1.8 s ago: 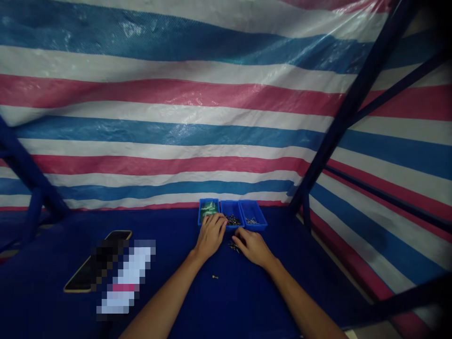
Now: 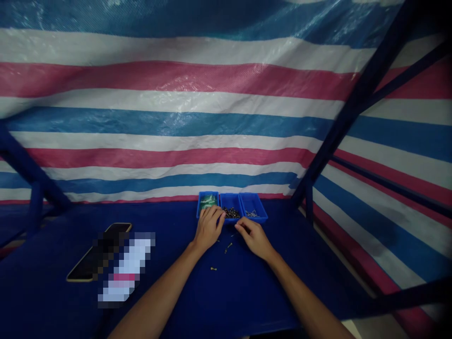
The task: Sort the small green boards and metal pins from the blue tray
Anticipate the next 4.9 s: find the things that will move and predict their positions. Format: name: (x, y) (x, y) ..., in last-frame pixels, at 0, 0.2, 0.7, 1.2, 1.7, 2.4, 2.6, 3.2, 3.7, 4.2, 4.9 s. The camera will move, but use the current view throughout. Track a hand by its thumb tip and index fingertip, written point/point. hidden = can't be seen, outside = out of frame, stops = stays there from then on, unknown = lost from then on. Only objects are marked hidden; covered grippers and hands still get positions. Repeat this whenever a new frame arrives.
long silver metal pin: (237, 226) (239, 221) (239, 220) (239, 219) (241, 220) (238, 219) (238, 219) (245, 216) (243, 213) (250, 211) (251, 210)
right hand: (237, 224)/(237, 229) (241, 219)/(240, 225) (241, 219)/(239, 222) (244, 216)/(241, 219) (246, 214)/(249, 227) (241, 218)/(241, 219) (241, 218)/(242, 219) (246, 214)/(247, 215) (246, 215)/(243, 212) (247, 213)/(251, 216) (253, 212)/(251, 212)

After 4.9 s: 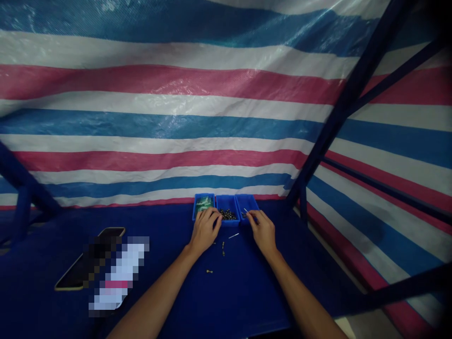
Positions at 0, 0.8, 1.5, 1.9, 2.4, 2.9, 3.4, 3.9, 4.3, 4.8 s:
long silver metal pin: (234, 235) (232, 238) (238, 221) (239, 218) (234, 222) (237, 216) (236, 223) (235, 220) (237, 218) (248, 210)
right hand: (248, 214)/(246, 214) (231, 238)/(232, 238) (241, 221)/(239, 224) (244, 220)/(236, 217) (240, 221)/(235, 218) (242, 219)/(236, 216) (240, 221)/(240, 223) (240, 221)/(235, 220) (239, 218)/(238, 217) (248, 213)/(247, 213)

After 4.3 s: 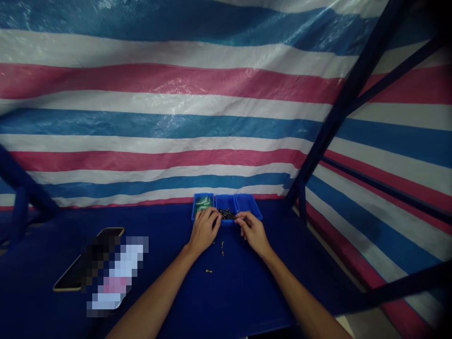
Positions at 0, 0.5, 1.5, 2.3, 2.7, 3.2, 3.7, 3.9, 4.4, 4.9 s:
long silver metal pin: (237, 218) (248, 211) hidden hidden hidden hidden hidden hidden hidden hidden
short brass metal pin: (222, 245) (222, 245) (222, 244) (225, 233) (236, 219) stops
right hand: (238, 218)/(237, 217) (248, 213)/(247, 213) (222, 246)/(224, 243) (227, 235)/(226, 234) (239, 221)/(234, 215) (239, 221)/(239, 221) (241, 220)/(237, 218) (240, 221)/(235, 216) (240, 220)/(237, 218) (242, 218)/(239, 223)

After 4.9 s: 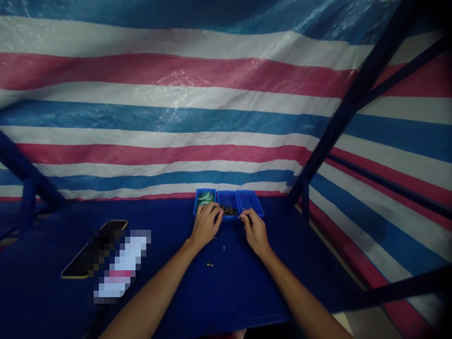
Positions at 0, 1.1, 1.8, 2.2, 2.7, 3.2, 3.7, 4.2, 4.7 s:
short brass metal pin: (224, 248) (224, 248) (224, 248) (224, 248) (224, 248) (224, 248) (224, 248) (224, 240) (225, 233)
right hand: (244, 215)/(241, 219) (240, 217)/(237, 216) (240, 218)/(238, 220) (241, 216)/(235, 214) (240, 216)/(237, 215) (240, 216)/(237, 214) (239, 217)/(239, 212) (219, 245)/(223, 243) (226, 233)/(223, 232)

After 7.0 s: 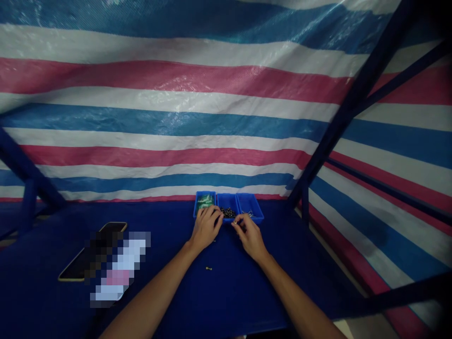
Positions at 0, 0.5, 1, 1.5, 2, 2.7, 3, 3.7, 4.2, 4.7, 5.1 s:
right hand: (235, 223)/(235, 223) (235, 224)/(234, 224) (234, 225)/(236, 226) (235, 224)/(236, 226) (235, 224)/(238, 228) (233, 225)/(231, 230) (235, 223)/(238, 234) (237, 221)/(241, 236) (241, 222)/(235, 224) (237, 224)/(236, 230) (241, 220)/(235, 217)

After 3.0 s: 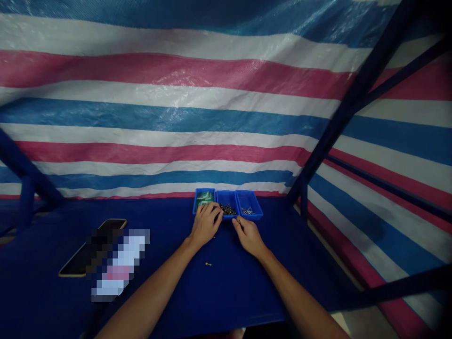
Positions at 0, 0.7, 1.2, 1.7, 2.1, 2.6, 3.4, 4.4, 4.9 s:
left hand: (221, 213)/(224, 214) (221, 213)/(224, 214) (221, 213)/(224, 214) (221, 213)/(223, 213) (221, 213)/(224, 213) (221, 213)/(224, 213) (219, 211)/(222, 210) (215, 208)/(218, 208) (204, 202)/(207, 201)
right hand: (234, 220)/(237, 230) (237, 218)/(240, 232) (240, 219)/(235, 221) (236, 221)/(235, 227) (240, 217)/(235, 214) (233, 210)/(235, 216) (214, 241)/(212, 240) (209, 249)/(205, 245) (215, 236)/(215, 234)

